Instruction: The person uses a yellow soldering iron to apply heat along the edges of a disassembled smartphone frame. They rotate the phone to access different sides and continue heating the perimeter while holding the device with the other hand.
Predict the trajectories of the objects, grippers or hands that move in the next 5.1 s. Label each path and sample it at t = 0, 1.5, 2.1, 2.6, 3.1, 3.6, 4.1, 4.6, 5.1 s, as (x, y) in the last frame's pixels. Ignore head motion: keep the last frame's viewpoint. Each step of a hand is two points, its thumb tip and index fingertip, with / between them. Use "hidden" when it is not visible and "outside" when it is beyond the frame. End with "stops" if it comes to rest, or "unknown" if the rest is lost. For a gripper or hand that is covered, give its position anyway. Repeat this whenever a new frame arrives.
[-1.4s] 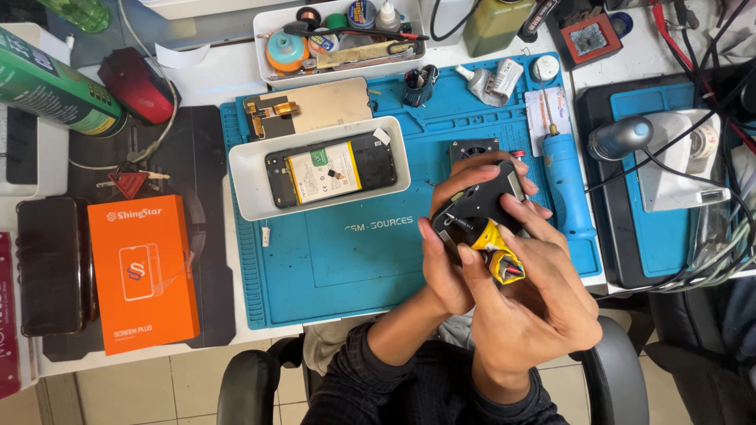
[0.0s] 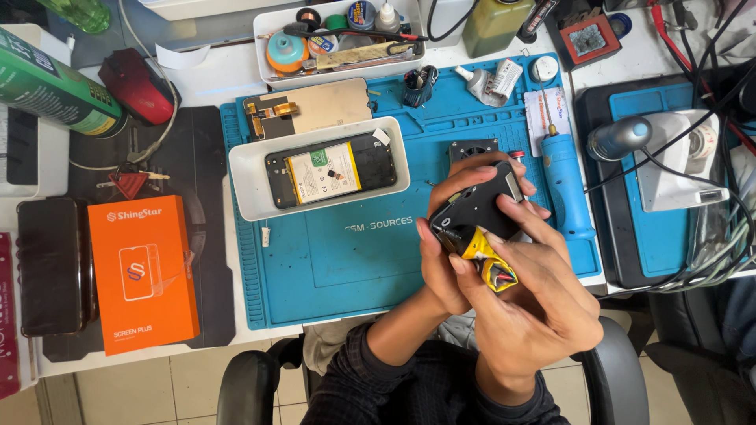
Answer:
black and silver smartphone frame: (482, 210) (484, 215) (487, 229) (535, 237) (509, 294) (388, 233) (350, 212) (343, 223) (342, 225)
yellow tube-shaped tool with black tip: (487, 257) (510, 247) (689, 365) (681, 220) (645, 199) (562, 272) (497, 269) (487, 284) (481, 287)
left hand: (410, 224)/(486, 183) (414, 226)/(491, 187) (400, 225)/(460, 169) (426, 271)/(450, 190) (432, 264)/(527, 284) (361, 331)/(435, 193) (335, 306)/(378, 184) (341, 336)/(364, 197) (338, 333)/(360, 196)
right hand: (454, 254)/(493, 235) (471, 237)/(513, 222) (706, 383)/(699, 323) (734, 241)/(672, 210) (703, 227)/(641, 195) (525, 281)/(555, 236) (470, 264)/(472, 246) (460, 274)/(476, 255) (456, 280)/(471, 257)

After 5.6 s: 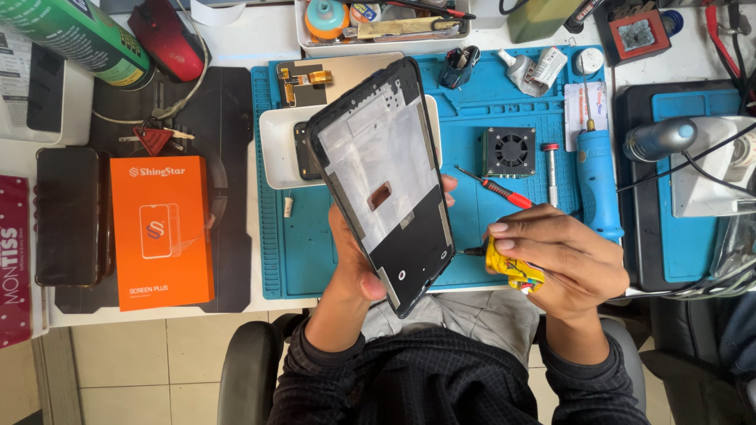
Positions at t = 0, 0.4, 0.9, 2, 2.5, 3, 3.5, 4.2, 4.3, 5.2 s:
black and silver smartphone frame: (382, 185) (385, 186) (391, 188) (410, 186) (418, 189) (425, 192) (431, 194) (438, 196) stops
yellow tube-shaped tool with black tip: (512, 263) (513, 263) (511, 269) (512, 276) (508, 277) (504, 279) stops
left hand: (371, 299)/(405, 160) (375, 292)/(405, 166) (375, 293)/(421, 175) (372, 281)/(431, 171) (372, 280)/(435, 178) (372, 276)/(441, 182) (373, 272)/(445, 182) (379, 269)/(448, 185) (383, 266)/(447, 184) (384, 263)/(448, 186)
right hand: (485, 256)/(507, 233) (488, 254)/(507, 231) (492, 260)/(507, 237) (492, 266)/(506, 246) (490, 266)/(503, 245) (485, 267)/(499, 246) (488, 271)/(497, 246) (489, 266)/(497, 247) (489, 270)/(495, 248) (484, 271)/(491, 246)

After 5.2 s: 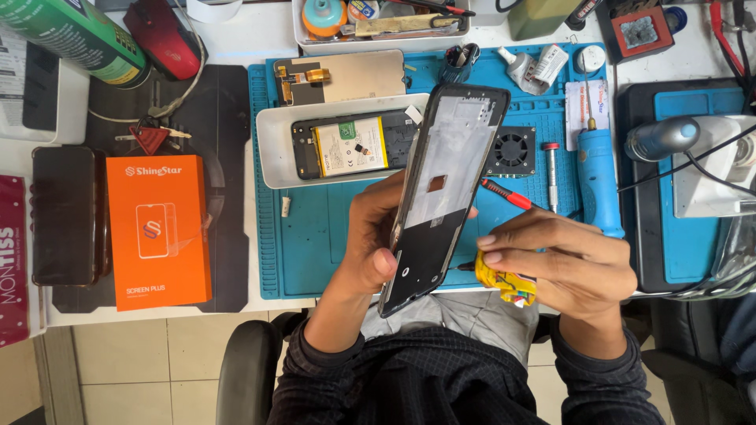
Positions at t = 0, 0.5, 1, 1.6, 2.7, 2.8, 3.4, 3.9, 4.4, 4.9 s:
black and silver smartphone frame: (443, 196) (443, 196) (443, 197) (445, 200) (443, 181) (442, 177) stops
yellow tube-shaped tool with black tip: (503, 279) (504, 275) (499, 277) (504, 274) (525, 238) (528, 237) (497, 246) (500, 244) stops
left hand: (385, 261)/(449, 183) (383, 263)/(450, 185) (383, 264)/(450, 188) (383, 266)/(452, 191) (392, 219)/(452, 186) (392, 212)/(453, 185) (393, 196)/(450, 194) (395, 201)/(450, 188) stops
right hand: (485, 269)/(493, 244) (488, 268)/(492, 242) (486, 270)/(492, 245) (489, 264)/(494, 241) (511, 252)/(513, 219) (495, 245)/(512, 210) (479, 248)/(490, 220) (497, 248)/(495, 216) (492, 251)/(496, 219) (489, 247)/(497, 215)

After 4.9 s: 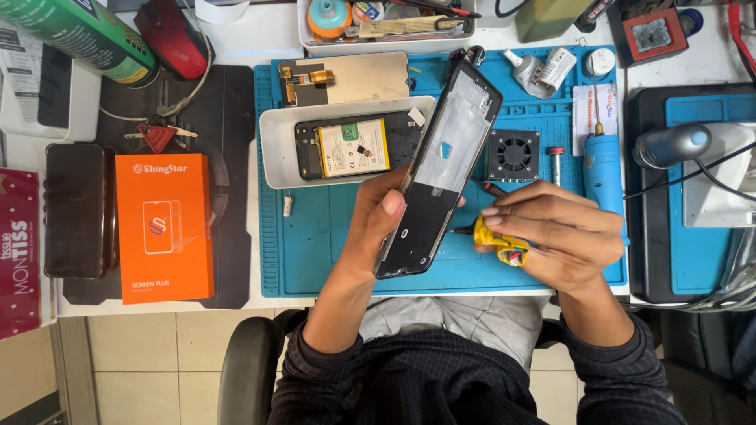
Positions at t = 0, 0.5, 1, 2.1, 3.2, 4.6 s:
yellow tube-shaped tool with black tip: (499, 240) (496, 244) (495, 245) (502, 240) (524, 240) (504, 248)
left hand: (393, 199)/(450, 180) (394, 199)/(449, 178) (395, 202)/(449, 181) (395, 204)/(451, 178) (398, 207)/(457, 200) (393, 198)/(452, 190)
right hand: (486, 245)/(494, 213) (486, 250)/(493, 215) (482, 248)/(492, 217) (487, 243)/(497, 211) (493, 229)/(515, 206) (475, 247)/(496, 220)

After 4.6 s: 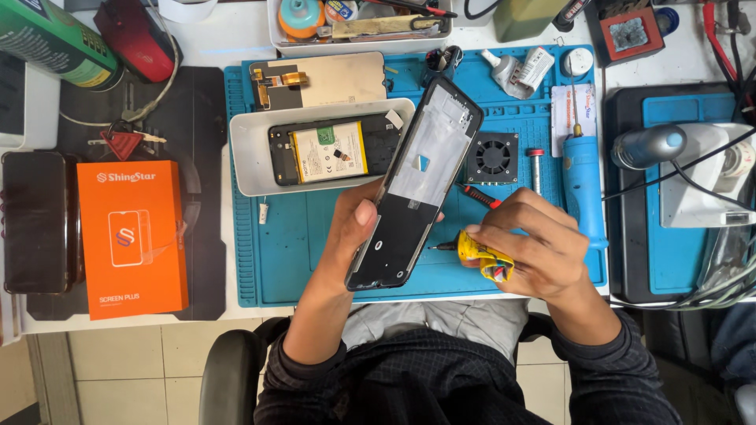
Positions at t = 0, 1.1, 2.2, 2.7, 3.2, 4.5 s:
right hand: (454, 254)/(474, 227) (455, 250)/(478, 228) (459, 246)/(484, 225) (460, 245)/(486, 224) (460, 246)/(483, 225) (464, 241)/(491, 222)

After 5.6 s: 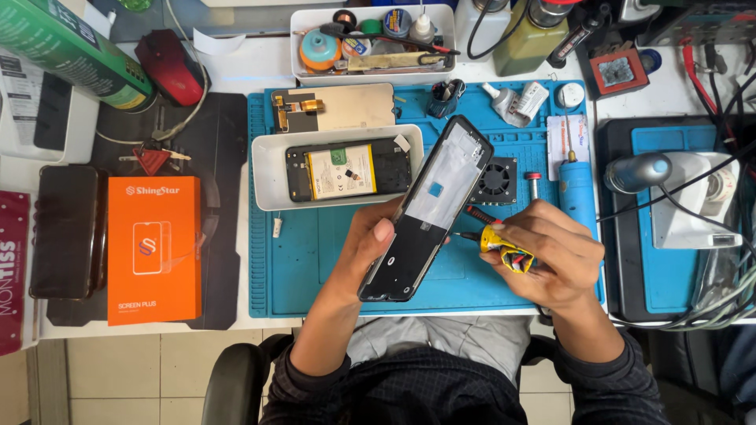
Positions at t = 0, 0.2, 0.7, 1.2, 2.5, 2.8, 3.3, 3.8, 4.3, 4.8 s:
left hand: (385, 227)/(438, 220) (385, 227)/(438, 218) (382, 236)/(437, 208) (385, 233)/(436, 202) (382, 234)/(437, 216) stops

